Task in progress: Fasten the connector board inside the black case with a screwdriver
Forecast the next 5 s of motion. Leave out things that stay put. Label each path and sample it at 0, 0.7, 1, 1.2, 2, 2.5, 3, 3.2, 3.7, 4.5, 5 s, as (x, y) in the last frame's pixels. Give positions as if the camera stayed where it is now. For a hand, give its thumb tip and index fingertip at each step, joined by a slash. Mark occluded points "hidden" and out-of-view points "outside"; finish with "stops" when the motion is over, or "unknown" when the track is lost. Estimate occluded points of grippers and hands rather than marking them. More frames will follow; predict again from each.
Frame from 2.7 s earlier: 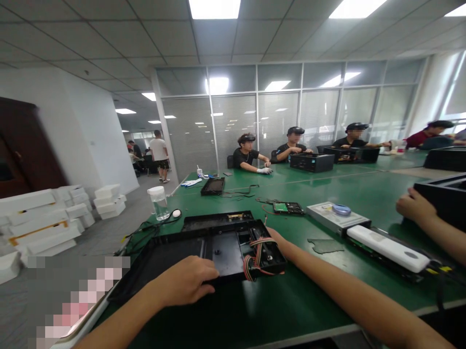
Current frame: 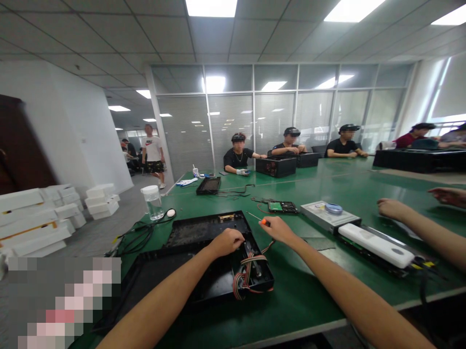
orange-handled screwdriver: (262, 221) (269, 230) (262, 224) (257, 229) (246, 230) (245, 226) (261, 227) (260, 205) (271, 221) (272, 314) (262, 297)
black case panel with small tan board: (209, 229) (209, 229) (209, 229) (209, 229) (209, 229) (209, 229) (209, 229) (209, 229) (209, 229) (206, 227) (204, 219)
left hand: (242, 242)/(245, 244) (241, 244)/(245, 243) (242, 244)/(246, 244) (241, 244)/(246, 245) (240, 244)/(243, 247) (239, 244)/(242, 246) (240, 244)/(243, 245) (240, 240)/(244, 242) (220, 255)/(221, 257) (208, 242)/(208, 241) (205, 231)/(207, 230)
right hand: (261, 224)/(264, 229) (273, 208)/(273, 214) (275, 208)/(272, 214) (267, 216)/(265, 219) (244, 220)/(253, 219) (241, 216)/(248, 214) (271, 211)/(266, 220) (270, 211)/(266, 216) (261, 219)/(264, 231) (271, 301)/(257, 280) (267, 290)/(255, 281)

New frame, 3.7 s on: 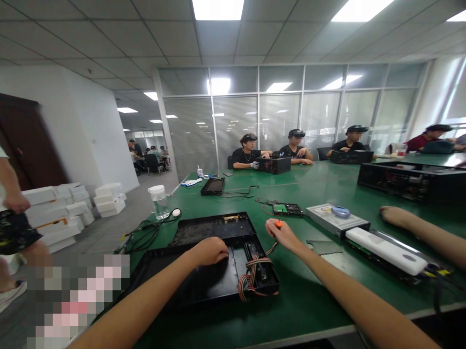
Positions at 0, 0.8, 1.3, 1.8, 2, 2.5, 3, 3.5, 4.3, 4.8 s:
orange-handled screwdriver: (278, 224) (280, 316) (269, 299) (265, 252) (264, 240) (262, 234) (259, 238) (262, 232) (262, 218) (264, 229)
black case panel with ribbon cable: (205, 276) (203, 277) (204, 274) (205, 225) stops
black case panel with small tan board: (214, 228) (214, 228) (211, 220) (204, 264) (201, 275) (204, 268) stops
left hand: (227, 256)/(227, 258) (215, 243)/(214, 242) (212, 232)/(213, 231) (203, 296)/(205, 300) (203, 308)/(205, 310) (237, 251)/(239, 247) (246, 242)/(245, 244) (248, 240)/(249, 243) stops
right hand: (267, 221)/(271, 233) (278, 304)/(264, 282) (274, 293)/(262, 283) (253, 244)/(241, 234) (270, 235)/(259, 227) (258, 237)/(264, 243) (256, 242)/(262, 248) (257, 236)/(263, 245) (275, 219)/(273, 218) (271, 220)/(272, 225)

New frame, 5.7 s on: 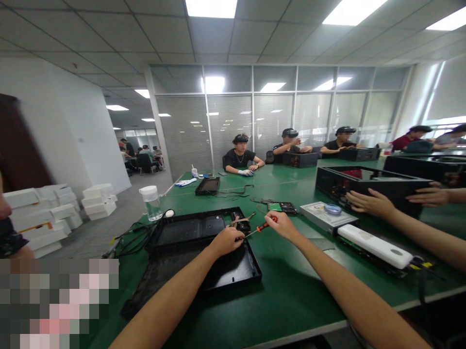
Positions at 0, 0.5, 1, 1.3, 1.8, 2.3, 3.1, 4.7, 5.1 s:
orange-handled screwdriver: (259, 229) (253, 229) (242, 223) (244, 223) (245, 223) (290, 207) (270, 209) hidden (270, 215)
black case panel with ribbon cable: (198, 229) (198, 229) (198, 229) (198, 229) (198, 229) (198, 229) (198, 229) (200, 268) (194, 268)
left hand: (242, 242)/(245, 241) (241, 242)/(245, 239) (240, 243)/(245, 233) (242, 243)/(246, 232) (242, 243)/(248, 234) (243, 242)/(247, 239) (238, 235)/(243, 229) (200, 310)/(207, 298) (202, 298)/(204, 282)
right hand: (266, 219)/(268, 224) (257, 219)/(258, 220) (239, 208)/(244, 211) (241, 207)/(247, 209) (242, 210)/(247, 211) (284, 209)/(281, 213) (282, 209)/(274, 216) (253, 232)/(248, 226) (272, 223)/(276, 227)

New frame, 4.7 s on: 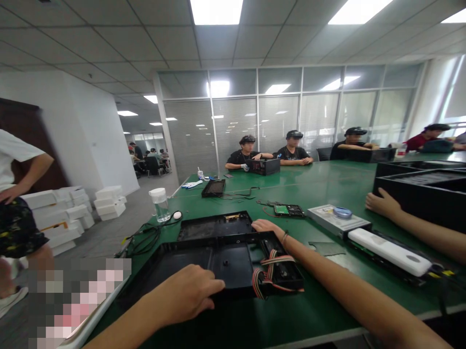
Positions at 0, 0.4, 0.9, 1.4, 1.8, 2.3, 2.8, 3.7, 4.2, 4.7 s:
orange-handled screwdriver: hidden (277, 216) (256, 237) (262, 235) (267, 227) (268, 226) (270, 224) (269, 232) (264, 230) (264, 229)
left hand: (212, 307)/(219, 296) (212, 296)/(214, 281) (219, 244)/(225, 234) (230, 244)/(229, 245) (247, 239)/(248, 235) (253, 240)/(252, 243) (249, 241)/(253, 243) stops
right hand: (261, 233)/(255, 228) (280, 225)/(284, 229) (260, 246)/(266, 250) (264, 242)/(272, 245) (267, 234)/(275, 237) (270, 233)/(276, 235) (271, 230)/(278, 233) (277, 217)/(275, 222) (273, 221)/(273, 225) (272, 221)/(272, 225)

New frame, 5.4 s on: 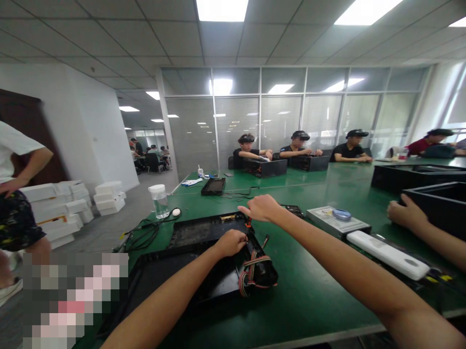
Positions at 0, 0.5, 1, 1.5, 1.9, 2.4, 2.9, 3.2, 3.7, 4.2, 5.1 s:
orange-handled screwdriver: (248, 224) (250, 226) (267, 233) (283, 214) (269, 273) (290, 308) (276, 260) (271, 242) (270, 235) (263, 238) (269, 229)
black case panel with ribbon cable: (203, 274) (203, 274) (203, 274) (203, 274) (202, 278) (207, 277) (206, 245) (205, 229) stops
black case panel with small tan board: (211, 230) (211, 230) (211, 230) (211, 230) (211, 230) (212, 227) (211, 235) (206, 257) (209, 272) (206, 270) (206, 270)
left hand: (244, 244)/(247, 245) (244, 244)/(246, 246) (245, 245)/(249, 245) (232, 247)/(232, 250) (214, 245)/(219, 242) (213, 244)/(216, 242) (213, 259)/(215, 254) (207, 286)/(208, 285) (213, 305)/(214, 306) (239, 270)/(238, 261) (251, 249)/(253, 252)
right hand: (241, 211)/(251, 210) (246, 213)/(255, 214) (276, 216)/(275, 225) (276, 220)/(280, 221) (263, 269)/(270, 270) (288, 296)/(290, 298) (258, 243)/(252, 239) (269, 239)/(260, 230) (261, 237)/(264, 246) (260, 243)/(261, 249) (267, 234)/(265, 239)

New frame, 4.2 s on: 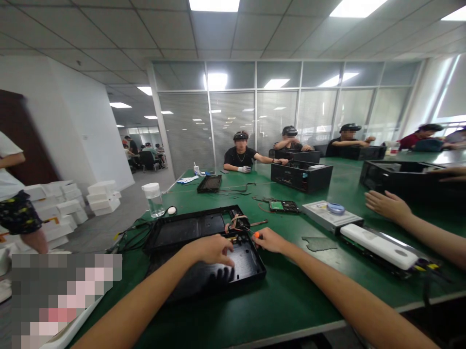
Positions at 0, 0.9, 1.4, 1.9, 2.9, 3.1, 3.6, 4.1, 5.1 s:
orange-handled screwdriver: (257, 235) (264, 225) (264, 224) (265, 223) (263, 221) (263, 226) (261, 227) (255, 229) (252, 226)
left hand: (232, 268)/(232, 259) (245, 246)/(247, 249) (245, 242)/(243, 244) (249, 239)/(246, 238) (243, 242)/(247, 235) stops
right hand: (255, 239)/(255, 246) (261, 230)/(260, 235) (261, 229)/(261, 234) (263, 229)/(262, 234) (275, 211)/(272, 217) (273, 212)/(271, 221) (268, 216)/(268, 223) (259, 219)/(265, 225) (256, 212)/(263, 218)

